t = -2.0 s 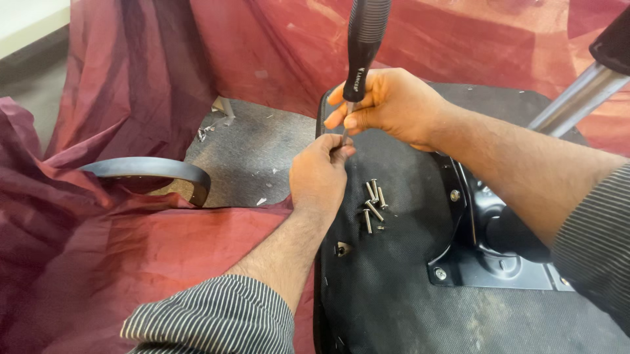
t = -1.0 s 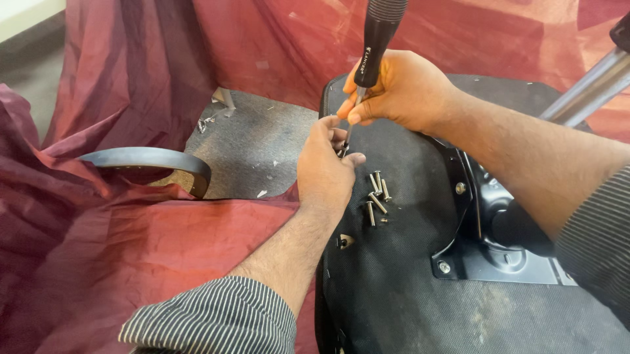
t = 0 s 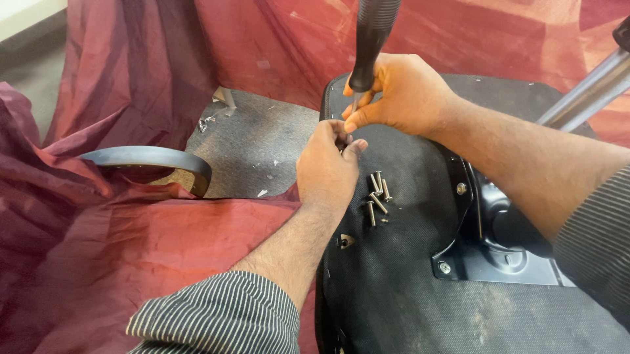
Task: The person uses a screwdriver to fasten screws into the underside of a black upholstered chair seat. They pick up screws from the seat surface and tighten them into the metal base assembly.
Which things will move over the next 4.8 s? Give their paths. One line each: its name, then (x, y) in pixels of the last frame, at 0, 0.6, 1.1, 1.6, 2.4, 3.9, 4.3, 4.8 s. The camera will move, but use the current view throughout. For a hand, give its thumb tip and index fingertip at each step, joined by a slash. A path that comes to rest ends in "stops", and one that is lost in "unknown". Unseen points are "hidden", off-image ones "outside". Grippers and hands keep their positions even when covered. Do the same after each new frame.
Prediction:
black-handled screwdriver: (364, 69) (384, 80) (362, 71) (368, 81) (362, 71) (370, 66) (367, 66) (364, 67)
right hand: (351, 125)/(350, 90) (355, 136)/(338, 108) (348, 123)/(339, 92) (351, 142)/(331, 107) (355, 130)/(343, 122) (352, 126)/(348, 119) (356, 120)/(346, 118) (357, 121)/(345, 118)

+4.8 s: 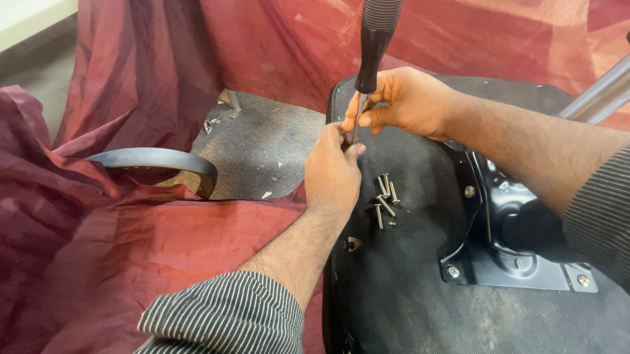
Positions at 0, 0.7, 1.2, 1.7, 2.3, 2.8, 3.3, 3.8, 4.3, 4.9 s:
black-handled screwdriver: (368, 72) (369, 78) (372, 84) (373, 79) (368, 77) stops
left hand: (360, 145)/(348, 130) (367, 148)/(346, 138) (363, 144)/(348, 145) (365, 143)/(349, 143) (363, 142)/(355, 140) (362, 142)/(355, 142) stops
right hand: (361, 125)/(350, 122) (362, 130)/(346, 129) (355, 140)/(350, 122) (356, 134)/(348, 125) (357, 127)/(350, 118) (360, 126)/(349, 121) (362, 127)/(346, 120) (360, 133)/(344, 115) (357, 138)/(348, 124) (353, 134)/(349, 117)

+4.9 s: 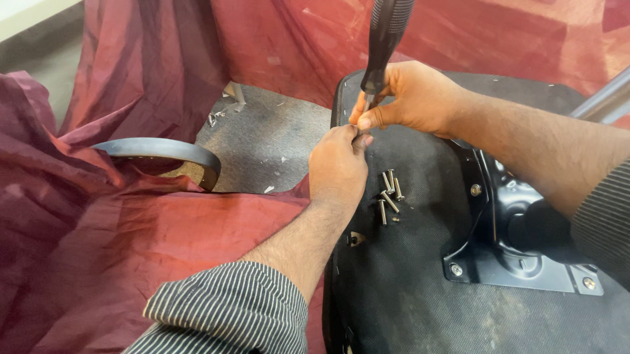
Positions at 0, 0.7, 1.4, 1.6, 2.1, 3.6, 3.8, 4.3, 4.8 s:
black-handled screwdriver: (375, 73) (375, 73) (375, 73) (376, 73) (377, 73) (381, 68) (374, 65) (376, 63) (379, 59)
left hand: (369, 134)/(360, 139) (366, 137)/(361, 134) (367, 138)/(362, 137) (371, 140)/(362, 139) (367, 138)/(363, 138) (366, 133)/(352, 132) (358, 131)/(355, 128) (352, 131)/(362, 125) (341, 143)/(357, 116)
right hand: (361, 127)/(357, 110) (367, 129)/(354, 108) (368, 122)/(355, 116) (364, 122)/(360, 111) (369, 122)/(360, 111) (360, 116)/(358, 92) (372, 98)/(361, 60) (392, 35)/(387, 10) (416, 28)/(413, 23)

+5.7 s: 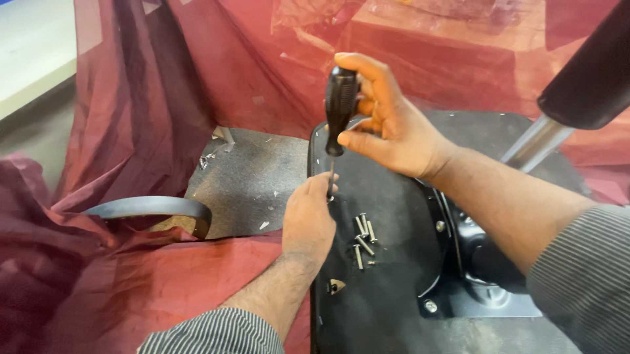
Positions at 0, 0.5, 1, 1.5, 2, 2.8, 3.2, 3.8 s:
left hand: (320, 204)/(333, 177) (342, 190)/(326, 181) (325, 190)/(329, 181) (336, 189)/(325, 186) (326, 197)/(332, 185) (326, 191)/(330, 181) (335, 188)/(320, 182) (323, 196)/(325, 175)
right hand: (346, 144)/(345, 60) (337, 144)/(346, 62) (332, 141)/(336, 68) (329, 141)/(337, 66) (336, 139)/(337, 72) (324, 130)/(329, 88) stops

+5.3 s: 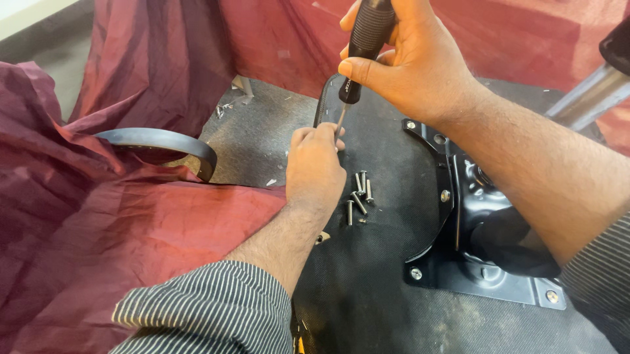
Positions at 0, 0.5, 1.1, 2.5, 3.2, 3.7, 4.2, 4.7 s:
black-handled screwdriver: (356, 73) (354, 76) (350, 75) stops
left hand: (330, 158)/(339, 138) (342, 150)/(331, 135) (334, 150)/(334, 133) (333, 150)/(335, 140) (329, 153)/(337, 138) (333, 152)/(333, 135) stops
right hand: (344, 66)/(358, 19) (345, 68)/(363, 14) (341, 77)/(351, 16) (342, 81)/outside (334, 96)/outside (338, 93)/outside (347, 90)/outside (338, 95)/outside

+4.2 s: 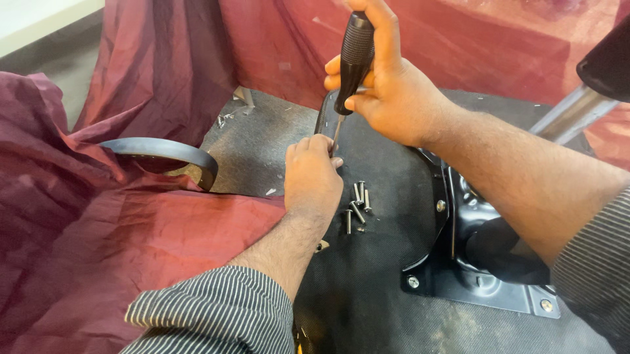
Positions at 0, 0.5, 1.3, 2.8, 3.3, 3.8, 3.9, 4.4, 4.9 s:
right hand: (348, 103)/(356, 5) (339, 107)/(357, 3) (348, 100)/(363, 17) (344, 101)/(358, 21) (341, 97)/(364, 18) (337, 102)/(344, 20) (340, 102)/(350, 22) (334, 100)/(344, 20) (339, 107)/(340, 37)

